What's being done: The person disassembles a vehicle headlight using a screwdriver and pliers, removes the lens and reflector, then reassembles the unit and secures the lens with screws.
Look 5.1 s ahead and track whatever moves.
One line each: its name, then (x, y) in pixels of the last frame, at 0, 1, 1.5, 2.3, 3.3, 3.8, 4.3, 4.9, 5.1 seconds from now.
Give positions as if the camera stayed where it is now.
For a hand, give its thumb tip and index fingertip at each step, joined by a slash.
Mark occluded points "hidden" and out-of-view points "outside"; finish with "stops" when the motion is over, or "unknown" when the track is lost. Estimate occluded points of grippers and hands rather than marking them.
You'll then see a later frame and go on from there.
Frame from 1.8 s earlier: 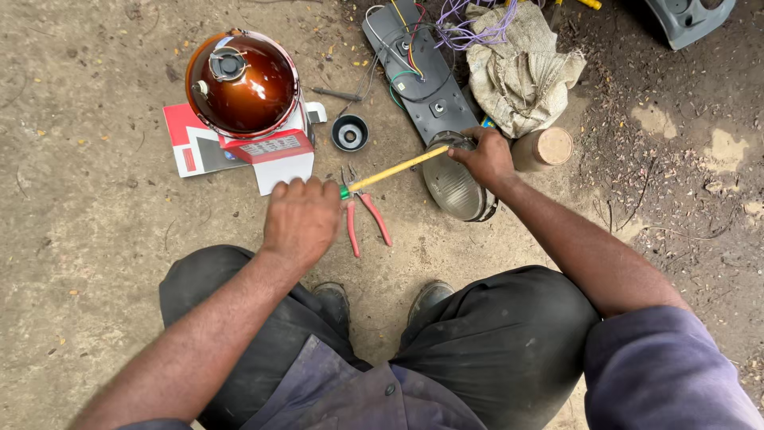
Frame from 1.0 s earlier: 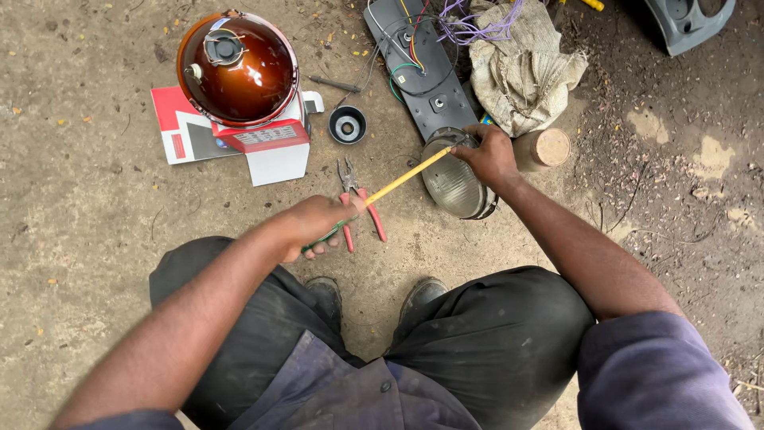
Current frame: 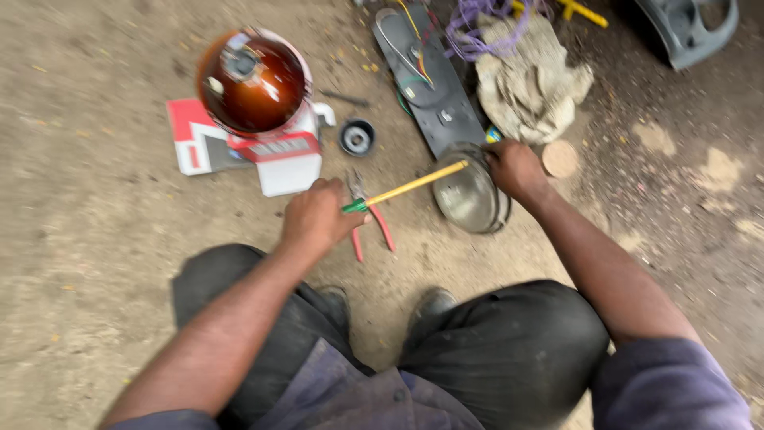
yellow screwdriver with green handle: (387, 196) (373, 190) (375, 184) (378, 176) (372, 148) (372, 151) (383, 162) (430, 197) (433, 200)
old headlight with rusty red back: (469, 190) hidden hidden (463, 174) (463, 174) (459, 188) (467, 189) (486, 195) (497, 194)
left hand: (367, 215)/(345, 206) (358, 207)/(338, 214) (380, 210)/(354, 219) (356, 184)/(341, 199) (363, 173)/(338, 173) (367, 176)/(343, 173) (372, 189)/(347, 185) (419, 218)/(398, 216) (421, 223)/(401, 220)

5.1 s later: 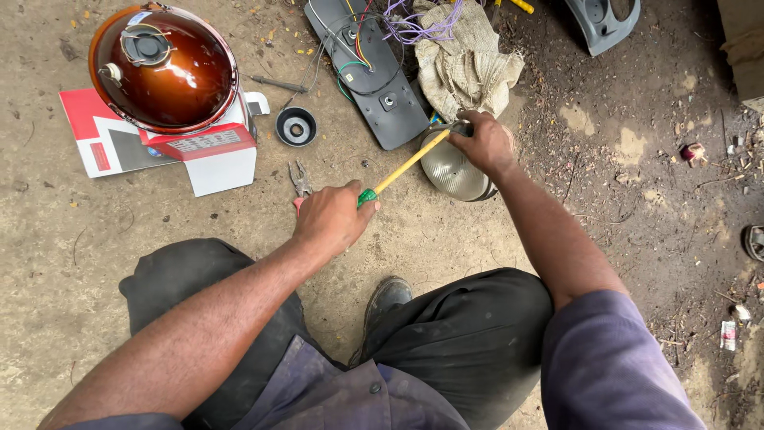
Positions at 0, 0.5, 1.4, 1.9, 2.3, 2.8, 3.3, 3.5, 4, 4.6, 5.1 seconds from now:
yellow screwdriver with green handle: (389, 179) (391, 173) (393, 167) (382, 166) (385, 173) (384, 182) (379, 172) (382, 162) (381, 160) (388, 176) (390, 172)
old headlight with rusty red back: (457, 165) (462, 163) (474, 157) (472, 155) (467, 153) (468, 156) (472, 152) (469, 154) stops
left hand: (379, 204)/(358, 204) (370, 196)/(359, 186) (354, 193)/(362, 163) (369, 190)/(349, 189) (368, 196)/(347, 198) (370, 202)/(351, 210) (365, 194)/(343, 193) (363, 184)/(340, 185) (364, 180)/(345, 182) (374, 190)/(364, 217) (377, 188)/(361, 211)
right hand: (449, 139)/(461, 117) (457, 136)/(467, 121) (462, 135)/(472, 122) (463, 137)/(476, 120) (459, 132)/(471, 115) (461, 134)/(472, 118) (458, 135)/(469, 120) (459, 134)/(472, 121) stops

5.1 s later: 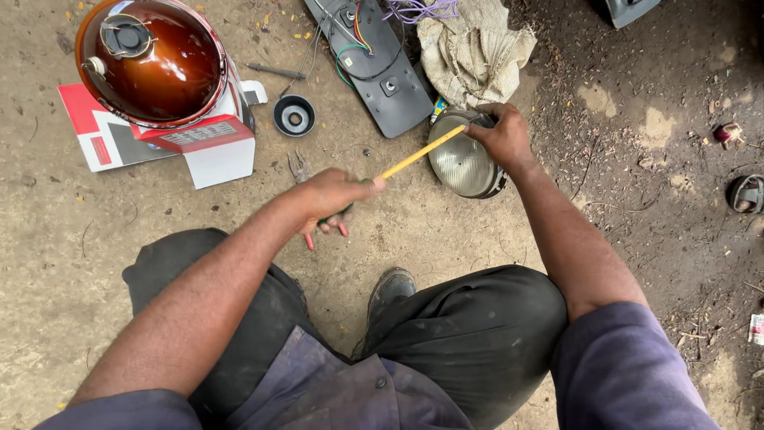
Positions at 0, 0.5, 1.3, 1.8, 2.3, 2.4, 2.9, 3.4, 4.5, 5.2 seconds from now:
yellow screwdriver with green handle: (389, 172) (379, 169) (343, 153) (317, 165) (300, 162) (299, 159) (294, 166) (274, 178) (266, 172) (266, 172)
old headlight with rusty red back: (466, 156) (461, 160) (457, 158) (461, 146) (455, 158) (453, 159) (417, 193) (399, 194) (414, 179) (414, 179)
left hand: (375, 188)/(359, 211) (365, 189)/(336, 191) (331, 162)/(308, 179) (314, 176)/(280, 195) (298, 177)/(271, 182) (295, 181)/(269, 187) (289, 183)/(259, 188) (273, 192)/(245, 200) (395, 203)/(368, 193) (403, 209)/(367, 199)
right hand: (465, 135)/(480, 117) (476, 128)/(473, 119) (469, 120)/(468, 120) (456, 128)/(460, 116) (446, 143)/(456, 119) (438, 143)/(449, 118) (379, 174)/(394, 152) (370, 152)/(362, 131) (437, 200)/(454, 187) (428, 208)/(445, 192)

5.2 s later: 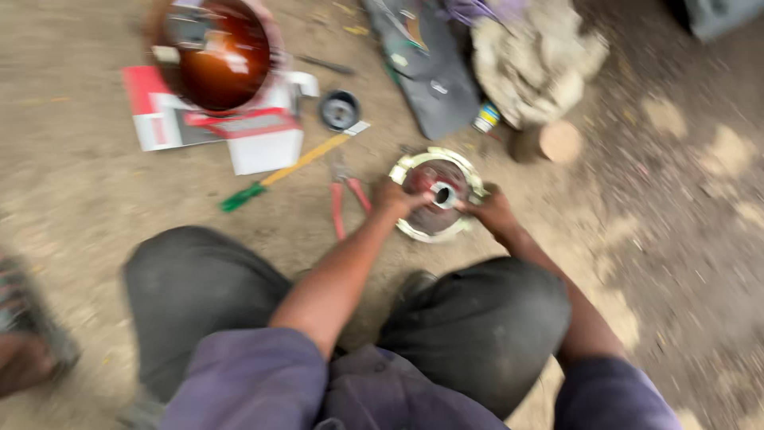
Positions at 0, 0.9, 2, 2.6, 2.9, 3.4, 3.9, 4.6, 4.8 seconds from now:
old headlight with rusty red back: (436, 195) (436, 195) (436, 195) (436, 195) (436, 195) (454, 158) (514, 187) (581, 159) (560, 147)
cream notched mounting ring: (436, 195) (443, 181) outside outside (185, 0) stops
thin dark metal retaining ring: hidden hidden (430, 173) (430, 173) (430, 173) (424, 167) (422, 160) (400, 137) (407, 119)
left hand: (430, 201)/(395, 188) (405, 178)/(382, 162) outside (240, 56)/(232, 37) (348, 125)/(352, 118) (386, 156)/(385, 147) (383, 162)/(373, 145) (370, 106)/(361, 85) (363, 82)/(357, 92)
right hand: (456, 204)/(476, 188) (478, 199)/(481, 190) (473, 182)/(483, 165) (462, 193)/(460, 191) (459, 181)/(457, 181) (467, 179)/(467, 170) (523, 227)/(531, 218) (555, 183)/(550, 183) (496, 137)/(491, 130)

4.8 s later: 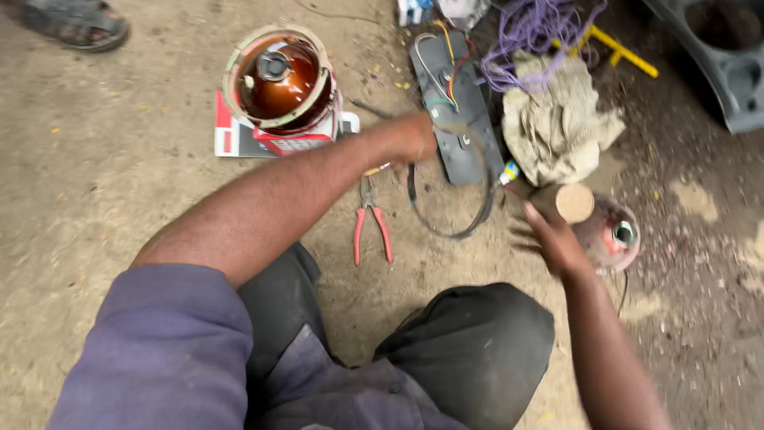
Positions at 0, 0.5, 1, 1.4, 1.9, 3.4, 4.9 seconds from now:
cream notched mounting ring: (277, 78) (277, 78) (277, 78) (294, 87) (290, 78) (299, 78) (297, 72)
thin dark metal retaining ring: (451, 180) (374, 151) (358, 140) stops
left hand: (420, 144)/(413, 151) (388, 154)/(387, 136) (269, 37)/(264, 38) (268, 89)/(269, 88) (251, 76)/(245, 83) (263, 56)/(260, 54) (258, 68)/(252, 79)
right hand: (533, 211)/(529, 204) (451, 205)/(448, 199) (403, 137)/(406, 136) (344, 76)/(350, 89) (351, 83)/(355, 80) (363, 112)/(373, 105) (366, 96)/(377, 77)

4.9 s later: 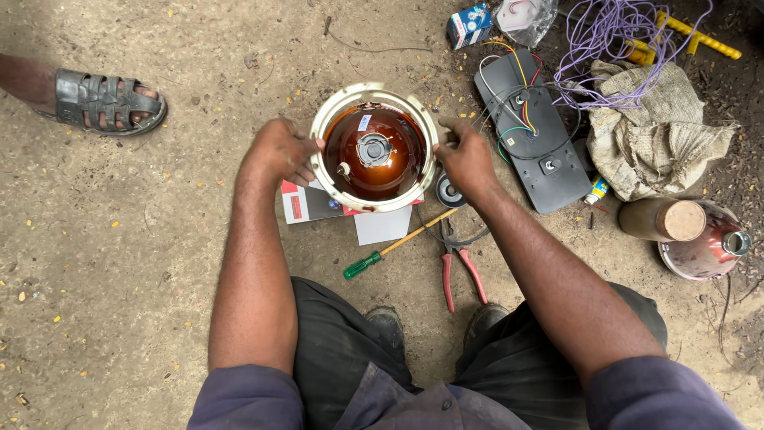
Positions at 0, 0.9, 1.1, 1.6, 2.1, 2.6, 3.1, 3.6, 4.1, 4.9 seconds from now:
left hand: (322, 143)/(315, 153) (326, 154)/(318, 166) (326, 152)/(313, 161) (321, 136)/(318, 132) (319, 137)/(302, 141) (326, 142)/(319, 144) (323, 150)/(316, 164) (323, 152)/(316, 167) (319, 148)/(310, 152) (313, 119)/(299, 107)
right hand: (438, 148)/(444, 124) (435, 146)/(438, 125) (439, 145)/(442, 125) (438, 149)/(442, 134) (446, 144)/(452, 128) (438, 142)/(443, 114) (435, 138)/(434, 115) (433, 143)/(432, 119) (429, 143)/(429, 123) (423, 142)/(426, 141)

